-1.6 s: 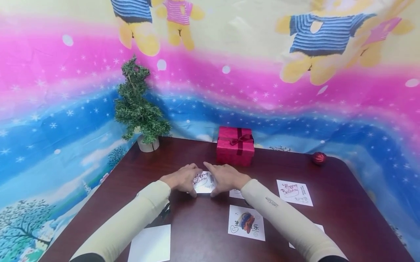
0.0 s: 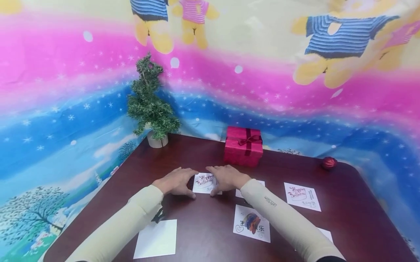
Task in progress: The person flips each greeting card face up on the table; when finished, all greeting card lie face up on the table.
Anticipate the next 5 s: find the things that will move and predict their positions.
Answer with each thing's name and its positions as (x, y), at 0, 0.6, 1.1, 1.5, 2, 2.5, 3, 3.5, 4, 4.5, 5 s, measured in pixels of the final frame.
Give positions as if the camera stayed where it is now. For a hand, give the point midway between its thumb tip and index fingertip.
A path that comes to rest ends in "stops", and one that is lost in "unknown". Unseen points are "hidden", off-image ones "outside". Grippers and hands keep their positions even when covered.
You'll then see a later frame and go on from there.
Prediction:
white Happy Birthday card: (156, 239) (156, 239) (156, 239) (158, 234) (161, 234) (167, 229) (183, 203) (193, 201) (202, 217) stops
left hand: (198, 185) (170, 211) (160, 232) (162, 231) (165, 232) (169, 228) (176, 207) (198, 201) (205, 218) (202, 221) (202, 221)
right hand: (209, 182) (180, 212) (167, 235) (169, 236) (173, 237) (174, 232) (192, 207) (206, 203) (208, 216) (208, 224) (208, 225)

